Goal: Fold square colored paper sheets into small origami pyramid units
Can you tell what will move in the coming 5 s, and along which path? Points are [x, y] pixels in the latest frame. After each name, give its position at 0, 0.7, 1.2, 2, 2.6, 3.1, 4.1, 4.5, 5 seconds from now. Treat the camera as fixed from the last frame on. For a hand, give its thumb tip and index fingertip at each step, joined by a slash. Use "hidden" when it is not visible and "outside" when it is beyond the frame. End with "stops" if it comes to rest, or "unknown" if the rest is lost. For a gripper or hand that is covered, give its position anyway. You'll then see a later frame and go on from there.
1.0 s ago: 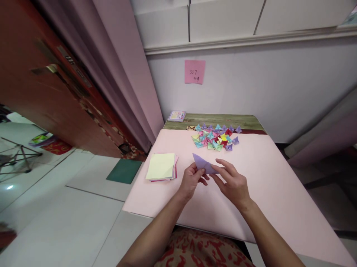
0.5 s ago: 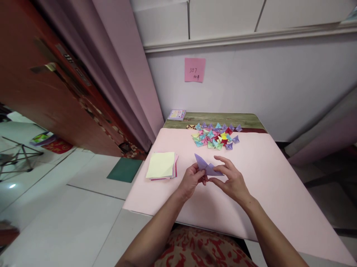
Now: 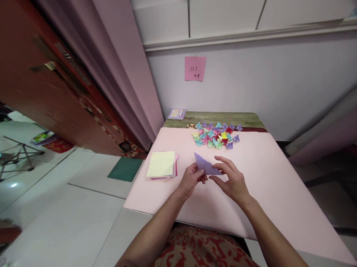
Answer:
left hand: [207, 170]/[207, 167] [207, 170]/[207, 169] [205, 171]/[206, 169] [210, 186]/[212, 178] [211, 174]/[214, 178] [202, 166]/[202, 171] [200, 169]/[203, 166] [204, 173]/[205, 171] [202, 172]/[204, 173]
right hand: [213, 175]/[213, 168] [212, 173]/[216, 172] [208, 182]/[208, 172] [209, 180]/[207, 180] [210, 170]/[212, 174] [209, 172]/[210, 177] [213, 172]/[211, 170] [212, 176]/[211, 168] [215, 173]/[212, 166]

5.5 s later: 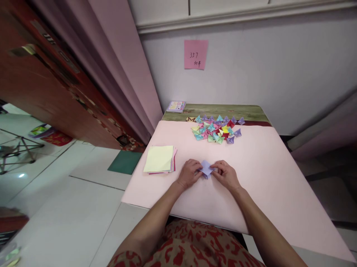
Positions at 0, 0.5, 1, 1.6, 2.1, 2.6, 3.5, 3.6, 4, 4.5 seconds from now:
left hand: [202, 172]/[204, 169] [201, 167]/[203, 169] [202, 166]/[203, 164] [200, 167]/[203, 164] [202, 166]/[204, 165] [201, 173]/[202, 175] [200, 182]/[207, 177] [200, 183]/[206, 178] [199, 179]/[201, 173] [208, 166]/[205, 169]
right hand: [213, 172]/[210, 168] [212, 171]/[211, 169] [210, 164]/[213, 165] [206, 169]/[212, 167] [208, 167]/[210, 167] [211, 174]/[209, 173] [205, 171]/[208, 167] [204, 172]/[207, 169] [205, 171]/[208, 169] [210, 165]/[210, 162]

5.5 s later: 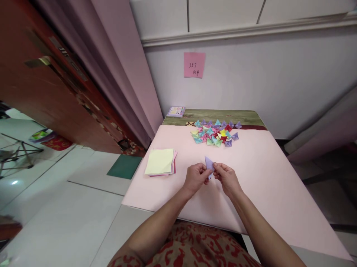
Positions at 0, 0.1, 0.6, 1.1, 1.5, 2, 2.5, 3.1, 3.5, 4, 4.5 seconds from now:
purple origami paper: [209, 166] [210, 165] [210, 167] [209, 166] [205, 165] [204, 164] [210, 162] [207, 164] [202, 175] [201, 182] [202, 182]
left hand: [214, 170]/[207, 174] [215, 172]/[208, 176] [209, 163]/[208, 163] [211, 166]/[211, 166] [205, 166]/[204, 168] [203, 169]/[207, 161] [206, 168]/[208, 161] [204, 167]/[208, 161] [201, 176]/[204, 167] [202, 181]/[201, 177] [199, 184]/[201, 178]
right hand: [214, 164]/[214, 169] [214, 163]/[216, 169] [213, 163]/[213, 168] [213, 162]/[213, 169] [211, 165]/[211, 164] [207, 170]/[206, 165] [210, 164]/[208, 161] [209, 167]/[207, 162] [206, 175]/[206, 173] [204, 181]/[202, 179] [205, 187]/[204, 178]

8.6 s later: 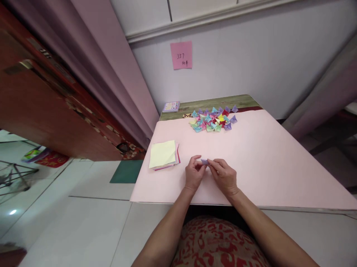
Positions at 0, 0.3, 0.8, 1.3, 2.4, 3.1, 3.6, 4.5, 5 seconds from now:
purple origami paper: [204, 162] [207, 164] [211, 166] [211, 165] [210, 163] [209, 164] [209, 168] [206, 162] [207, 162]
left hand: [207, 165]/[202, 157] [208, 168]/[207, 158] [210, 167]/[210, 164] [212, 164]/[207, 159] [210, 164]/[210, 165] [210, 164]/[208, 162] [209, 164]/[208, 167] [195, 162]/[194, 158] [203, 161]/[204, 160]
right hand: [212, 165]/[208, 160] [212, 166]/[210, 165] [214, 164]/[214, 169] [213, 164]/[213, 162] [211, 166]/[211, 161] [212, 165]/[210, 165] [211, 166]/[211, 168] [221, 159]/[220, 156] [210, 164]/[206, 161]

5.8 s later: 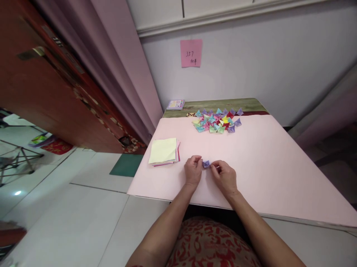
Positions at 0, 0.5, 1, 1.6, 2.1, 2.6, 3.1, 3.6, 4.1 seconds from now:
left hand: [201, 160]/[201, 158] [199, 163]/[205, 164] [201, 166]/[207, 165] [204, 165]/[207, 165] [204, 167]/[209, 165] [203, 165]/[209, 161] [205, 165]/[209, 163] [205, 167]/[209, 165] [200, 160]/[199, 154]
right hand: [213, 165]/[212, 168] [213, 168]/[208, 165] [210, 169]/[210, 169] [211, 164]/[212, 166] [212, 161]/[211, 161] [210, 163]/[209, 163] [215, 169]/[210, 164] [215, 166]/[212, 168] [217, 160]/[214, 161]

